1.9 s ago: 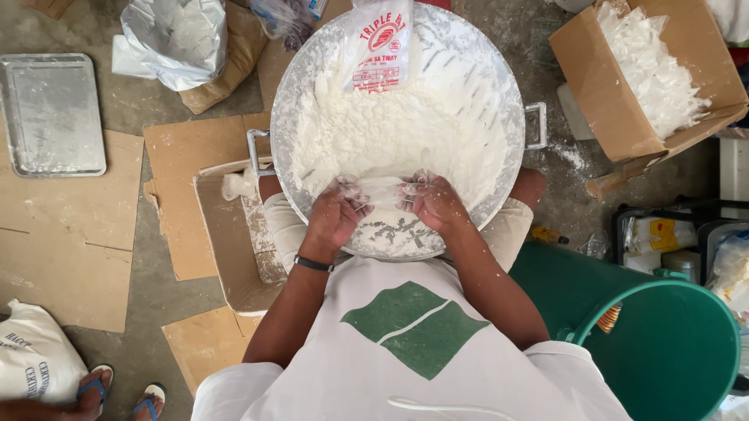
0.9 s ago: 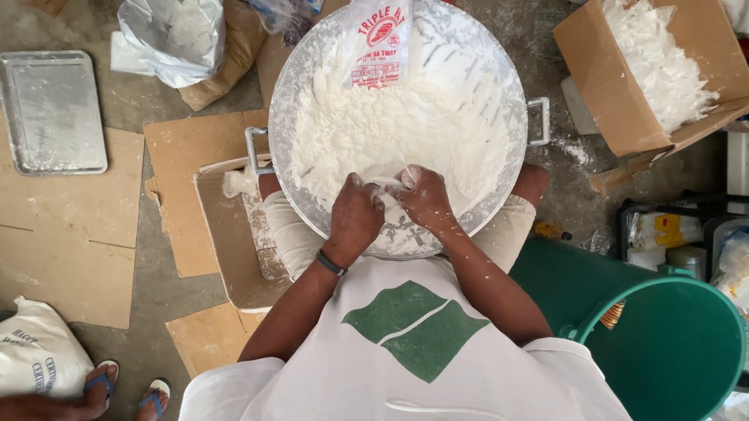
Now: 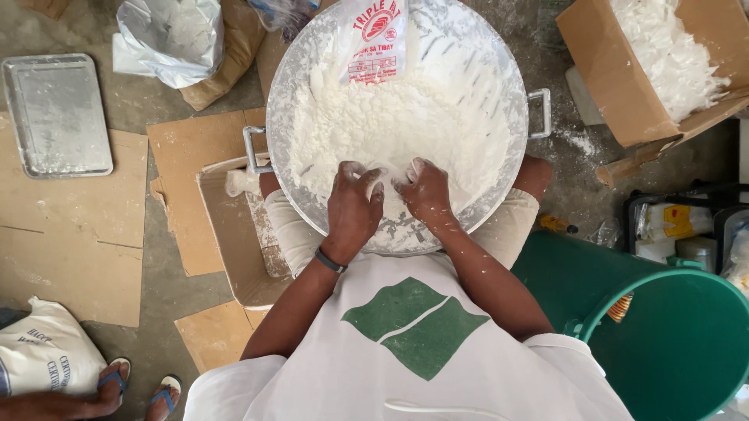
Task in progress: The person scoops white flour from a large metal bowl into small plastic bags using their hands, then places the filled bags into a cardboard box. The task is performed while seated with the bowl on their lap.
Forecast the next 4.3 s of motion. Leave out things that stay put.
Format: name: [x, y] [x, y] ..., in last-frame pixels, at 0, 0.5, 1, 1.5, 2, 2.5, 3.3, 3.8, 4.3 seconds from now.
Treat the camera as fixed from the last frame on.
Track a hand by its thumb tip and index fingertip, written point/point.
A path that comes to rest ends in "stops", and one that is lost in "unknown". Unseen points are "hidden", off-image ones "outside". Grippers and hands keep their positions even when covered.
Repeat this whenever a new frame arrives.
left hand: [378, 188]/[381, 173] [372, 196]/[382, 167] [375, 186]/[364, 165] [368, 186]/[369, 170] [369, 186]/[364, 165] [370, 188]/[364, 162] [361, 189]/[358, 159] [366, 191]/[363, 163] [368, 179]/[363, 171]

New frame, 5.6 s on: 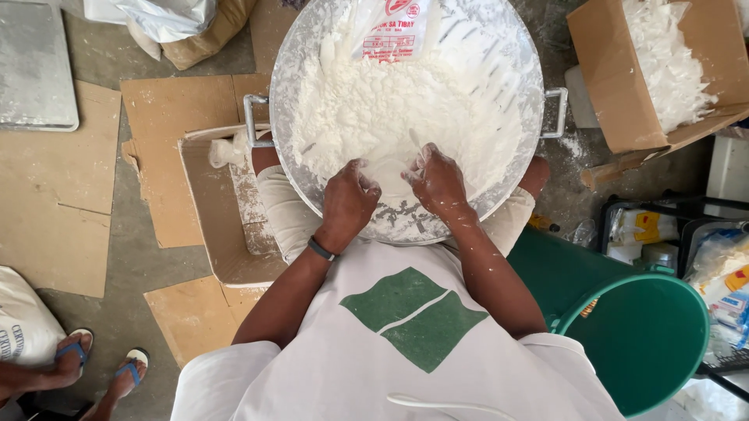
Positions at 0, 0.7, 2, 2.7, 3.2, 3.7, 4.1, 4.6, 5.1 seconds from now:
metal spoon: [415, 143] [420, 141] [416, 152] [423, 184] [434, 153] [438, 173] [419, 154] [441, 170] [436, 158]
right hand: [402, 173]/[419, 169] [405, 169]/[422, 167] [410, 155]/[409, 151] [417, 184]/[417, 180] [426, 153]/[426, 152] [426, 172]/[427, 170] [415, 154]/[413, 152] [429, 167]/[430, 165] [430, 156]/[428, 155]

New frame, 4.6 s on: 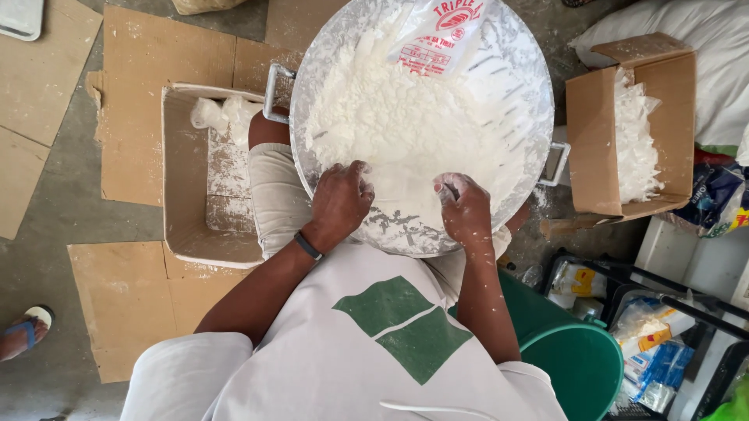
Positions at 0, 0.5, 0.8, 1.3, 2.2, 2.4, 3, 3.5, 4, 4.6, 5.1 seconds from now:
metal spoon: [447, 189] [440, 177] [433, 184] [419, 166] [430, 170] [444, 191] [442, 180] [435, 166] [449, 172] [452, 182] [439, 179]
right hand: [437, 183]/[437, 181] [436, 173]/[433, 172] [430, 183]/[429, 181] [411, 166]/[410, 164] [424, 169]/[422, 167] [435, 187]/[431, 184] [430, 179]/[429, 178] [429, 166]/[427, 165] [443, 167]/[441, 167] [441, 179]/[441, 178] [422, 178]/[422, 175]

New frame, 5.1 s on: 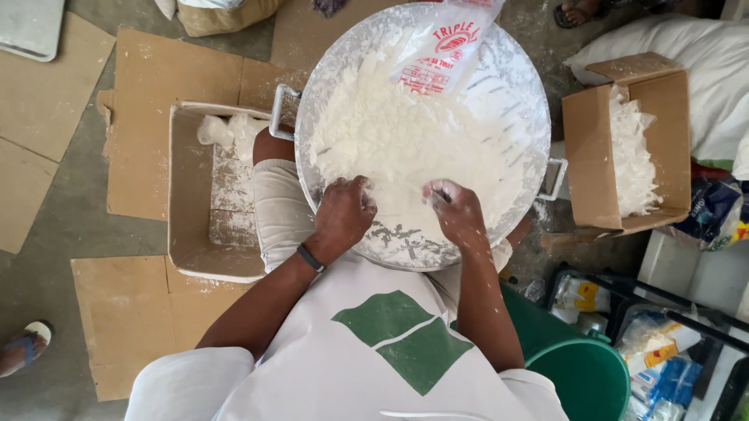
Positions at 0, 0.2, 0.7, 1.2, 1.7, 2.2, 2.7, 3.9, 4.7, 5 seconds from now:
small clear plastic bag: [392, 196] [393, 197] [393, 198] [392, 197] [392, 199] [391, 199] [397, 201] [374, 171] [368, 175] [364, 174]
metal spoon: [439, 194] [457, 201] [446, 203] [426, 181] [450, 188] [443, 205] [440, 232] hidden hidden hidden
left hand: [367, 203]/[366, 192] [369, 202]/[369, 190] [368, 203]/[368, 189] [368, 205]/[368, 192] [368, 204]/[369, 190] [368, 203]/[369, 190] [377, 196]/[376, 195] [355, 174]/[357, 171] [348, 181]/[350, 179] [343, 182]/[344, 178]
right hand: [422, 193]/[423, 191] [448, 196]/[447, 194] [436, 199]/[433, 198] [416, 182]/[416, 180] [443, 184]/[442, 183] [433, 199]/[432, 197] [433, 231]/[432, 227] [410, 229]/[415, 230] [422, 247]/[424, 247] [407, 235]/[407, 232]

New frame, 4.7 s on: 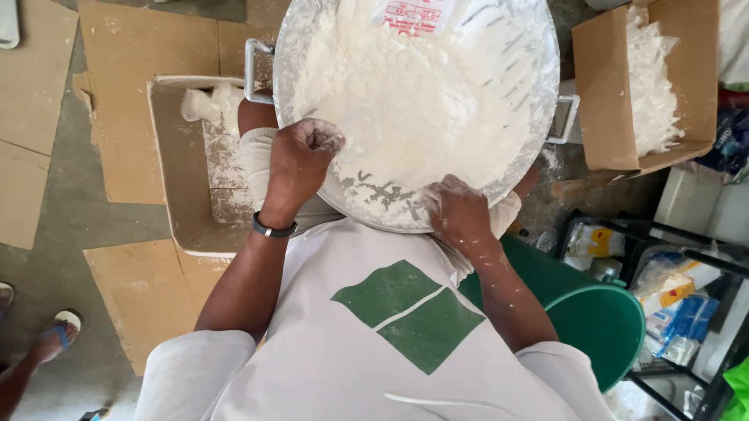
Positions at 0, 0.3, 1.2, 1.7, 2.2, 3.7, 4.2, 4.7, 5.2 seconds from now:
small clear plastic bag: [359, 131] [355, 130] [349, 125] [360, 122] [363, 123] [376, 141] [382, 149] [373, 146] [371, 145]
left hand: [337, 139]/[340, 137] [332, 141]/[333, 136] [330, 134]/[333, 131] [338, 134]/[337, 134] [344, 139]/[343, 138] [357, 151]/[356, 150] [362, 157]/[361, 156] [355, 156]/[355, 156] [350, 153]/[347, 159]
right hand: [426, 205]/[428, 205] [408, 194]/[409, 191] [390, 190]/[396, 189] [413, 178]/[417, 179] [415, 196]/[417, 195] [483, 193]/[483, 202] [475, 174]/[476, 180] [452, 180]/[456, 184] [445, 181]/[449, 184]

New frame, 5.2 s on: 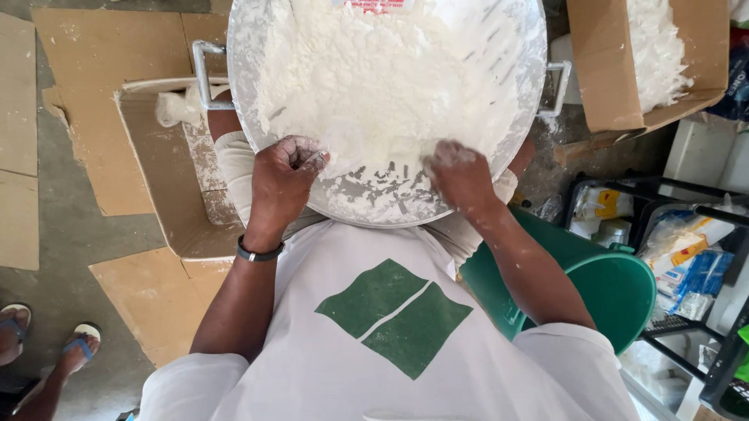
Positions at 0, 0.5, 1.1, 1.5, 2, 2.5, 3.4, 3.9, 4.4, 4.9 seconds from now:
small clear plastic bag: [343, 145] [337, 141] [333, 141] [332, 142] [332, 143] [332, 144] [328, 144] [327, 143] [313, 139] [315, 140]
left hand: [322, 157]/[319, 163] [319, 153]/[318, 157] [316, 157]/[316, 156] [314, 155]/[312, 155] [313, 156]/[310, 156] [310, 158]/[310, 157] [309, 158]/[308, 158] [308, 158]/[306, 157] [295, 154]/[295, 150] [298, 153]/[296, 150]
right hand: [431, 170]/[435, 173] [422, 156]/[427, 158] [393, 172]/[397, 172] [400, 174]/[406, 175] [414, 160]/[420, 165] [403, 155]/[409, 158] [414, 178]/[418, 176] [414, 162]/[421, 164] [372, 158]/[379, 159] [389, 152]/[392, 147]

